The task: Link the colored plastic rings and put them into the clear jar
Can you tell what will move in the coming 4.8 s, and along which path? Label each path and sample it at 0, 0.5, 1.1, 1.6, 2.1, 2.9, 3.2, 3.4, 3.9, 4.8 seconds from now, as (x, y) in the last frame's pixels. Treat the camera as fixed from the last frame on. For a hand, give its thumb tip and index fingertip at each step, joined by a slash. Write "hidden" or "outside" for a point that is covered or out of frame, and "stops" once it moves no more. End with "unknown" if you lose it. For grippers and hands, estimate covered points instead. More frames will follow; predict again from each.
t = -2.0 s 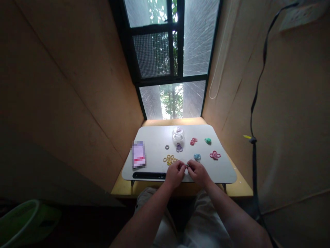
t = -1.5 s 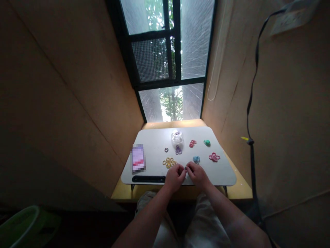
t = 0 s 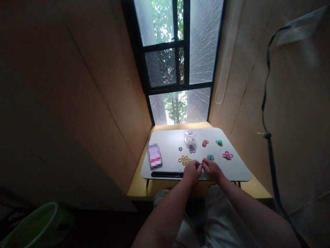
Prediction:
green ring: (202, 164) (202, 165) (202, 165) (201, 164) (201, 165) (201, 164) (199, 161) (199, 161) (197, 154) (199, 152)
left hand: (201, 165)/(200, 168) (201, 165)/(200, 168) (201, 165)/(199, 168) (201, 164)/(200, 165) (200, 165)/(200, 168) (198, 162)/(198, 166) (197, 159)/(197, 164) (196, 159)/(196, 164) (194, 152)/(194, 157) (196, 151)/(196, 156)
right hand: (203, 164)/(204, 167) (203, 163)/(203, 167) (203, 163)/(205, 167) (202, 163)/(204, 167) (203, 165)/(203, 168) (202, 164)/(203, 166) (202, 161)/(201, 164) (202, 160)/(201, 162) (201, 153)/(202, 156) (201, 151)/(202, 154)

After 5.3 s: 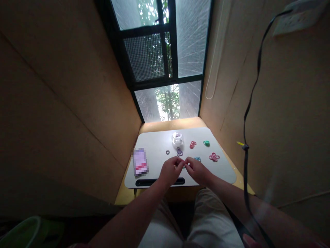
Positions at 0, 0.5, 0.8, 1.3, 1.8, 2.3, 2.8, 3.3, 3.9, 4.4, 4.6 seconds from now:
green ring: (185, 163) (184, 166) (186, 169) (189, 173) (190, 171) (191, 166) (191, 166) (189, 170) (186, 177) (188, 178) (190, 176)
left hand: (183, 163)/(184, 164) (182, 165)/(182, 167) (184, 167)/(184, 169) (186, 171)/(186, 174) (187, 169)/(187, 173) (189, 166)/(189, 169) (188, 165)/(188, 169) (190, 172)/(188, 175) (185, 179)/(183, 182) (188, 178)/(185, 180) (190, 177)/(188, 179)
right hand: (185, 164)/(185, 167) (185, 167)/(187, 170) (185, 169)/(188, 175) (190, 174)/(192, 179) (192, 172)/(196, 177) (193, 167)/(196, 172) (193, 164)/(195, 168) (189, 169)/(193, 174) (186, 179)/(190, 180) (187, 178)/(192, 180) (189, 177)/(193, 178)

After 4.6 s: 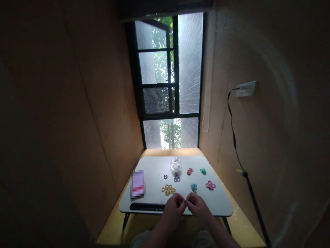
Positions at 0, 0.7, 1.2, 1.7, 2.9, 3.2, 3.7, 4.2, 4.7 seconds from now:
green ring: (186, 201) (186, 199) (186, 199) (187, 200) (187, 200) (196, 180) (202, 167) hidden hidden
left hand: (185, 202)/(183, 205) (187, 198)/(185, 201) (186, 201)/(185, 204) (185, 202)/(186, 204) (185, 201)/(185, 203) (185, 201)/(185, 203) (185, 203)/(185, 205) (179, 179)/(180, 177) (176, 165)/(179, 158)
right hand: (185, 201)/(188, 204) (188, 201)/(189, 202) (187, 201)/(188, 202) (186, 201)/(189, 203) (187, 199)/(189, 203) (196, 179)/(199, 184) (202, 165)/(205, 167) (197, 160)/(199, 163) (192, 162)/(194, 164)

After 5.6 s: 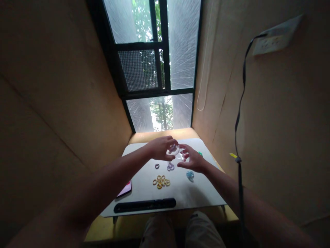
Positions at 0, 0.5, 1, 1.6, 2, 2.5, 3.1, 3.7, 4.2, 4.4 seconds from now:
clear plastic jar: (177, 153) (174, 186) (171, 201) (175, 196) (175, 196) (173, 198) (175, 200) (178, 195) (180, 189) (179, 189)
clear jar lid: (173, 148) (171, 181) (168, 195) (170, 188) (170, 193) (169, 191) (168, 195) (156, 189) (144, 184) (146, 178)
left hand: (173, 157)/(178, 146) (175, 201)/(176, 179) (172, 219)/(170, 193) (178, 200)/(173, 185) (166, 208)/(178, 187) (175, 196)/(163, 194) (172, 209)/(173, 188) (163, 192)/(157, 189) (148, 186)/(141, 175) (149, 182)/(144, 168)
right hand: (178, 166)/(179, 147) (171, 211)/(171, 177) (166, 227)/(168, 195) (169, 209)/(176, 180) (169, 211)/(175, 180) (169, 210)/(173, 184) (170, 213)/(176, 186) (174, 209)/(181, 182) (178, 204)/(181, 179) (178, 203)/(181, 178)

